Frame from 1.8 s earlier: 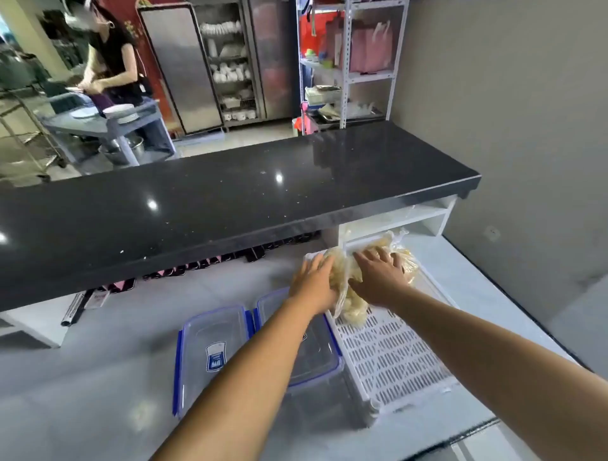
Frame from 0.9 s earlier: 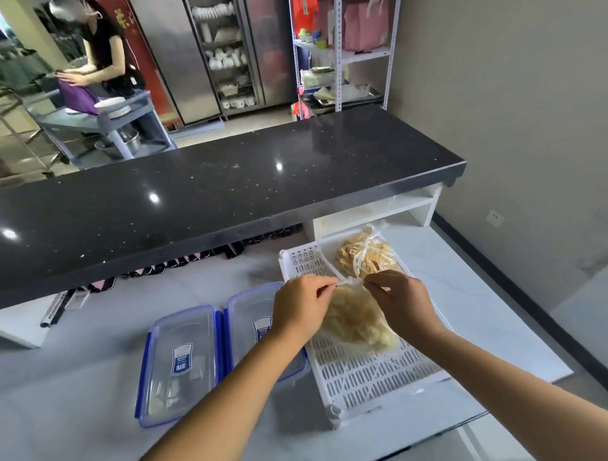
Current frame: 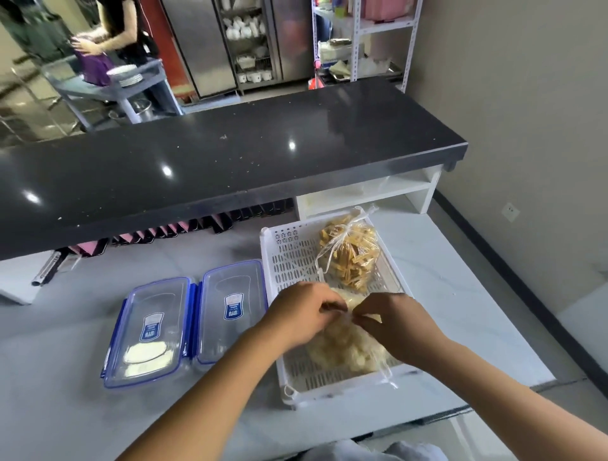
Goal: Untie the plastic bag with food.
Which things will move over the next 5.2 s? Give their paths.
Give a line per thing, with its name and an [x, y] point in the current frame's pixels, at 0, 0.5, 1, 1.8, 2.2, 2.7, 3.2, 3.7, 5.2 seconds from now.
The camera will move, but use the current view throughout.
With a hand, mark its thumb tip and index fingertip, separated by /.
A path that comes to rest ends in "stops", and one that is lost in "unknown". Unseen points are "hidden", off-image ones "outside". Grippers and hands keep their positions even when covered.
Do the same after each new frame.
plastic bag of pale food puffs: [346, 340] [359, 321] [360, 334] [366, 318] [376, 320] [379, 335] [370, 318] stops
plastic bag of golden food strips: [349, 247] [349, 247] [349, 247] [349, 247] [349, 247] [349, 247] [349, 247] [356, 251] [347, 273]
left hand: [339, 311]/[347, 305] [301, 301]/[303, 290] [336, 313]/[336, 281] [294, 264]/[309, 277] [289, 260]/[321, 253] [279, 300]/[323, 294] [288, 274]/[294, 276] [341, 239]/[352, 219] [329, 252]/[331, 240]
right hand: [352, 316]/[350, 313] [393, 277]/[385, 278] [374, 314]/[361, 289] [419, 238]/[413, 236] [429, 224]/[413, 227] [482, 242]/[422, 257] [442, 243]/[418, 242] [356, 239]/[358, 217] [365, 249]/[356, 233]

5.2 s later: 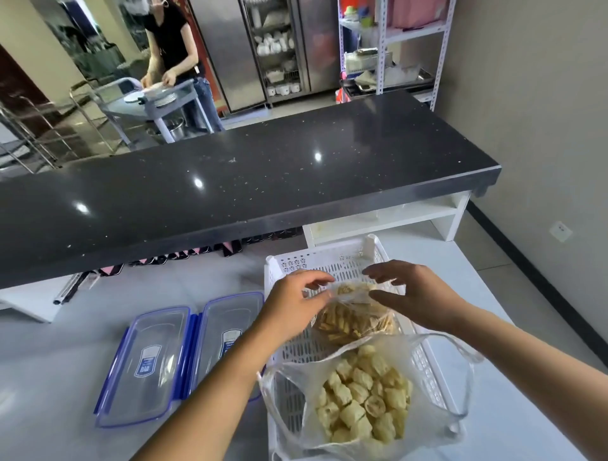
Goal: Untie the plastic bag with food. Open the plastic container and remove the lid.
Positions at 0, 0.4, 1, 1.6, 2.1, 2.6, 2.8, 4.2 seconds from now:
plastic bag of golden food strips: [351, 317] [352, 316] [341, 305] [340, 297] [342, 271] stops
clear container with blue latches: [226, 347] [226, 347] [226, 347] [226, 347] [226, 347] [226, 347] [226, 347] [257, 351]
clear blue-rimmed lid: [229, 340] [229, 340] [229, 340] [229, 340] [229, 340] [229, 340] [229, 340] [253, 339]
left hand: [330, 292]/[334, 278] [328, 291]/[340, 289] [296, 285]/[299, 285] [281, 233]/[303, 237] [253, 197]/[284, 198] [268, 185]/[296, 194] [272, 193]/[295, 199] [177, 407]/[165, 351]
right hand: [371, 291]/[363, 271] [351, 284]/[346, 285] [378, 271]/[377, 261] [372, 203]/[370, 226] [417, 148]/[376, 156] [416, 147]/[381, 159] [406, 160]/[377, 173] [168, 402]/[183, 341]

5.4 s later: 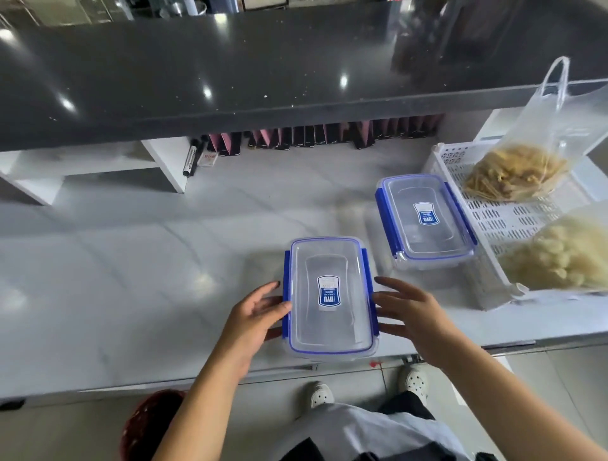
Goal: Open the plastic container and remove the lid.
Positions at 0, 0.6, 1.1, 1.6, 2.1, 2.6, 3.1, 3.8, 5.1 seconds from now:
clear container with blue latches: [329, 304] [330, 303] [243, 234] stops
clear blue-rimmed lid: [329, 294] [330, 294] [333, 297] [294, 247] [179, 253] [102, 275] stops
clear container with blue latches: [425, 225] [425, 225] [425, 225] [425, 225] [425, 225] [425, 225] [425, 225] [418, 225] [370, 295]
clear blue-rimmed lid: [426, 215] [426, 215] [426, 215] [426, 215] [426, 215] [426, 215] [426, 215] [424, 213] [372, 287]
left hand: [289, 304]/[279, 280] [280, 311]/[281, 289] [331, 372]/[303, 298] [294, 308]/[269, 246] [174, 319]/[147, 257] [83, 328]/[81, 279] [118, 327]/[100, 274] [321, 297]/[334, 254] [337, 304]/[326, 274]
right hand: [376, 299]/[373, 281] [381, 304]/[370, 291] [354, 367]/[358, 297] [310, 298]/[316, 238] [200, 308]/[198, 251] [111, 317]/[116, 274] [154, 320]/[164, 280] [399, 233]/[417, 201] [415, 286]/[408, 264]

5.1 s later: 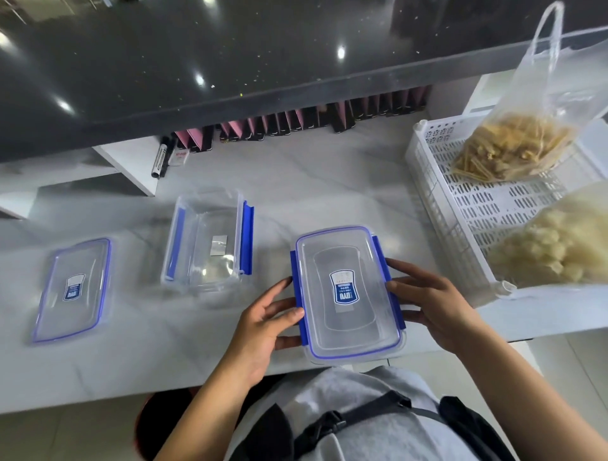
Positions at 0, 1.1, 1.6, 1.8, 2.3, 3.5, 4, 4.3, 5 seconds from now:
clear container with blue latches: [346, 297] [347, 229] [347, 229] [347, 229] [347, 229] [347, 229] [347, 229] [343, 221] [358, 227]
clear blue-rimmed lid: [345, 289] [350, 243] [342, 212] [276, 229] [63, 299] [71, 283] stops
left hand: [302, 313]/[293, 278] [348, 311]/[331, 231] [334, 284]/[321, 207] [273, 305]/[251, 227] [57, 376]/[36, 303] [55, 341]/[53, 287] [181, 308]/[184, 254] [229, 267]/[217, 230] [256, 269]/[236, 234]
right hand: [388, 289]/[381, 263] [363, 306]/[365, 232] [350, 282]/[356, 208] [284, 304]/[286, 225] [76, 355]/[59, 295] [113, 354]/[125, 309] [299, 296]/[339, 260] [302, 246]/[344, 200] [321, 256]/[356, 207]

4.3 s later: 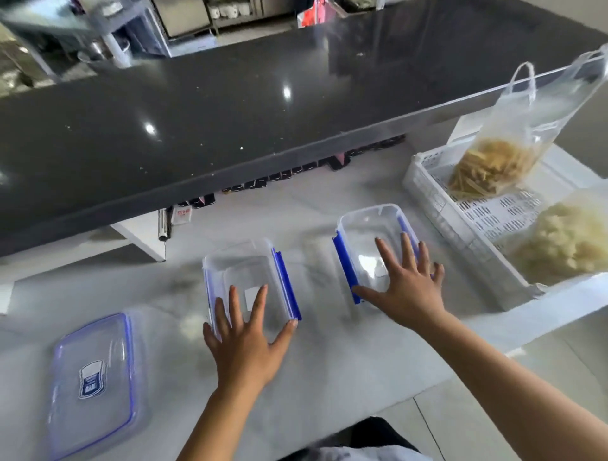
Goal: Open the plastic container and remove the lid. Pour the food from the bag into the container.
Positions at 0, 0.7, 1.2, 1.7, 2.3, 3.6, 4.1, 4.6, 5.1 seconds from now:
plastic bag of pale food puffs: [565, 238] [565, 238] [565, 238] [605, 229] [594, 227] [531, 227] [500, 263] [475, 262] [439, 292]
clear container with blue latches: [376, 253] [390, 256] stops
left hand: [291, 322]/[261, 285] [314, 318]/[283, 286] [491, 367]/[452, 309] outside outside outside/[580, 71] [400, 226]/[408, 225] [373, 219]/[379, 219] [376, 220]/[379, 218]
right hand: [353, 285]/[380, 235] [376, 292]/[391, 239] [592, 333]/[605, 287] outside outside [601, 225]/[553, 221] [559, 256]/[541, 234] [543, 255]/[526, 232] [503, 276]/[480, 270]

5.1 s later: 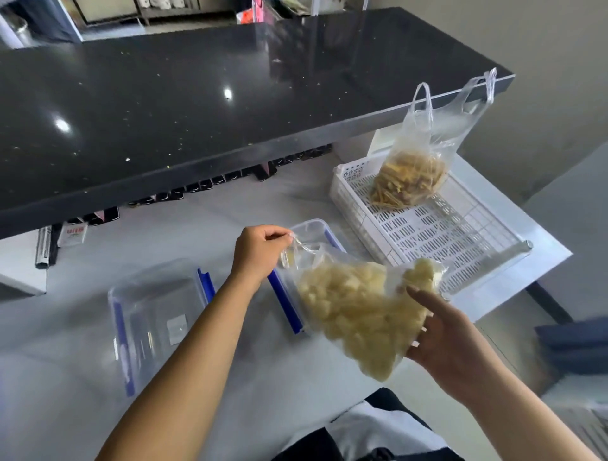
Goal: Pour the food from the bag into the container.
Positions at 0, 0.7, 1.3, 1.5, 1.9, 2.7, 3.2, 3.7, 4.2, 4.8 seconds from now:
plastic bag of pale food puffs: [361, 306] [347, 312] [323, 283] [326, 283] [330, 289] [334, 284] [340, 282] [329, 247] [325, 211] [326, 206]
left hand: [294, 237]/[296, 234] [347, 360]/[327, 313] [338, 335]/[329, 323] [313, 314]/[301, 289] [341, 323]/[315, 271] [298, 290]/[301, 286] [317, 329]/[288, 279] [286, 266]/[282, 256] [281, 243]/[284, 240] [282, 230]/[286, 227]
right hand: [406, 295]/[389, 288] [375, 305]/[369, 280] [350, 254]/[344, 248] [361, 260]/[362, 257] [360, 264]/[358, 264] [365, 268]/[363, 265] [372, 309]/[373, 270] [364, 255]/[361, 241] [359, 239]/[352, 239] [364, 262]/[358, 257]

